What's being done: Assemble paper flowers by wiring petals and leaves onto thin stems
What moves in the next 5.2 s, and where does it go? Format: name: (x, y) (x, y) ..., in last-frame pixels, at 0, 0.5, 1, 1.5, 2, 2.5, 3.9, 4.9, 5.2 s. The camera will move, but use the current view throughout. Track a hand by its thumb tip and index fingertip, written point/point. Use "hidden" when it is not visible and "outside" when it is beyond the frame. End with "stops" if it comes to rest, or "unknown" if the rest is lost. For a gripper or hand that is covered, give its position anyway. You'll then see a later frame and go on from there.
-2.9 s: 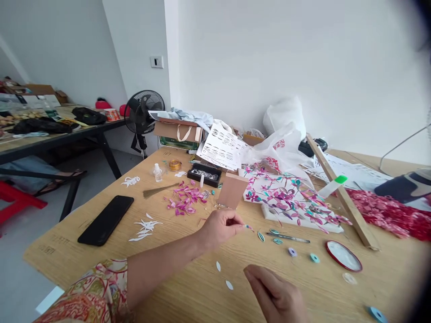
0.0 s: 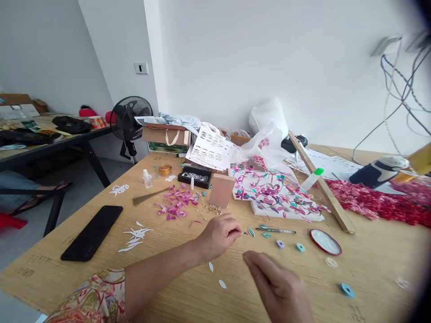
thin wire stem with teal and pink petals: (244, 233) (243, 225) (248, 238) (253, 254) (241, 229) (242, 223) (243, 224) (250, 248) (245, 228)
blue thread spool: (348, 290) (348, 290) (348, 290) (348, 290) (348, 290) (345, 294) (339, 292) stops
left hand: (241, 233)/(243, 239) (239, 225)/(238, 228) (246, 239)/(243, 241) (247, 249)/(247, 253) (237, 231)/(239, 235) (238, 224)/(237, 226) (238, 225)/(239, 228) (246, 245)/(247, 252) (242, 229)/(240, 232)
right hand: (249, 260)/(244, 266) (239, 252)/(237, 263) (247, 227)/(247, 237) (258, 233)/(256, 240) (245, 256)/(243, 269) (238, 245)/(238, 257) (238, 251)/(240, 265) (260, 237)/(259, 246) (244, 241)/(246, 255)

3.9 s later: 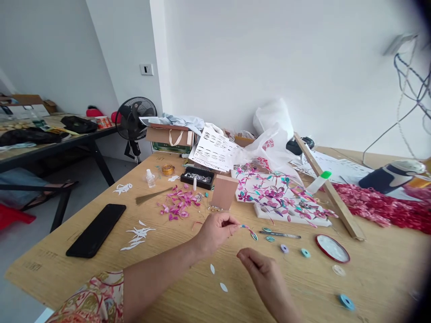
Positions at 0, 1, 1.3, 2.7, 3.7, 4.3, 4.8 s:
thin wire stem with teal and pink petals: (245, 227) (252, 252) (248, 231) (247, 228) (238, 219) (239, 220) (241, 228)
blue thread spool: (347, 302) (349, 305) (346, 304) (339, 300) (332, 296) stops
left hand: (241, 227)/(242, 231) (249, 248)/(250, 255) (244, 232)/(242, 234) (241, 229)/(242, 232) (237, 218)/(233, 223) (237, 221)/(235, 225) (238, 226)/(236, 230)
right hand: (240, 254)/(242, 269) (263, 241)/(262, 250) (246, 244)/(248, 258) (240, 251)/(242, 265) (272, 268)/(270, 258) (254, 235)/(259, 233) (273, 240)/(271, 244)

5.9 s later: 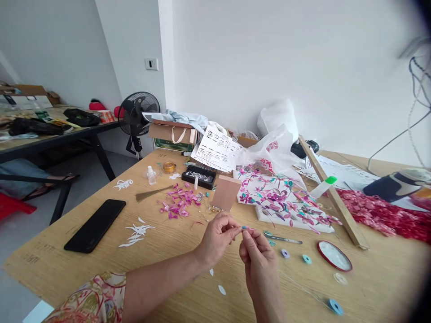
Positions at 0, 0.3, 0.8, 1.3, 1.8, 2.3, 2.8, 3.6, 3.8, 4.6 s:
thin wire stem with teal and pink petals: (245, 229) (248, 232) (248, 234) (247, 233) (242, 234) (243, 228) (258, 265) (253, 237) (251, 233) (259, 259)
left hand: (243, 227)/(241, 234) (243, 231)/(244, 236) (243, 235)/(246, 238) (243, 234)/(243, 237) (238, 233)/(242, 240) (240, 227)/(237, 230) (253, 261)/(250, 262) (250, 236)/(246, 239) (247, 234)/(246, 237) (253, 257)/(255, 262)
right hand: (245, 232)/(243, 235) (248, 233)/(249, 234) (250, 234)/(251, 235) (249, 234)/(249, 237) (234, 245)/(231, 249) (240, 254)/(238, 263) (266, 229)/(263, 235) (249, 240)/(246, 249) (250, 273)/(241, 274) (270, 251)/(263, 253)

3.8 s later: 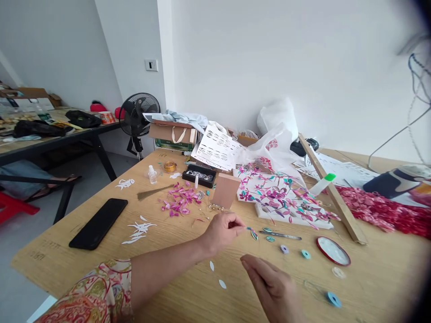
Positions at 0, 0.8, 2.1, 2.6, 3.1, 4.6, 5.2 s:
thin wire stem with teal and pink petals: (250, 229) (258, 253) (260, 256) (258, 245) (257, 239) (249, 225) (250, 232)
left hand: (246, 229)/(246, 232) (252, 251)/(254, 256) (254, 252)/(254, 257) (252, 243)/(254, 248) (251, 238)/(251, 241) (245, 225)/(243, 228) (245, 232)/(246, 236)
right hand: (249, 266)/(241, 268) (268, 245)/(262, 248) (274, 243)/(268, 248) (256, 272)/(251, 280) (247, 266)/(243, 276) (258, 273)/(254, 256) (252, 251)/(247, 258)

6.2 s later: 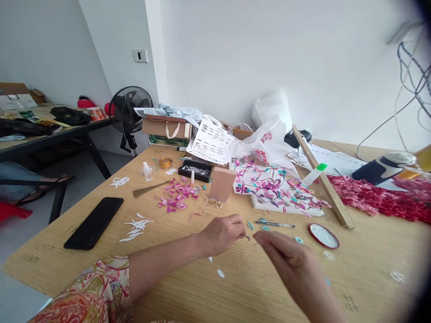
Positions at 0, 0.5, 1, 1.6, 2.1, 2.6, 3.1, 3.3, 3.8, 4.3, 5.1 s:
thin wire stem with teal and pink petals: (247, 237) (246, 218) (242, 215) (241, 214) (243, 220) (244, 223) (253, 223) (251, 222) (249, 223) (242, 219) (245, 232)
left hand: (245, 236)/(248, 243) (242, 218)/(238, 220) (238, 214)/(237, 218) (235, 214)/(236, 218) (238, 220)/(240, 224) (240, 225)/(242, 227) (226, 226)/(229, 230) (232, 218)/(236, 217) (245, 224)/(247, 227) (236, 220)/(237, 225) (241, 232)/(241, 236)
right hand: (257, 239)/(251, 242) (257, 260)/(257, 271) (244, 257)/(240, 242) (240, 221)/(237, 225) (243, 222)/(245, 222) (247, 223)/(247, 223) (254, 224)/(254, 225) (252, 223)/(252, 225) (249, 223)/(250, 228) (236, 228)/(233, 231) (255, 247)/(249, 251)

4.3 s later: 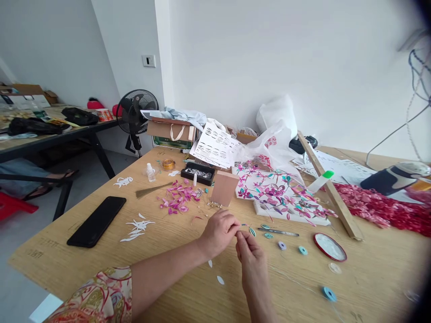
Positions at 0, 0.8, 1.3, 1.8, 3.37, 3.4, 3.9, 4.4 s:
thin wire stem with teal and pink petals: (244, 225) (247, 239) (255, 231) (262, 247) (261, 241) (262, 245) (263, 233) (255, 224)
left hand: (238, 226)/(239, 231) (243, 238)/(243, 243) (250, 232)/(250, 235) (257, 245)/(256, 248) (256, 240)/(255, 246) (258, 244)/(256, 250) (258, 234)/(255, 238) (250, 223)/(249, 227)
right hand: (238, 234)/(234, 237) (257, 256)/(251, 259) (243, 262)/(239, 272) (257, 237)/(254, 246) (252, 267)/(250, 281) (256, 265)/(254, 279) (257, 251)/(256, 263) (271, 274)/(264, 257)

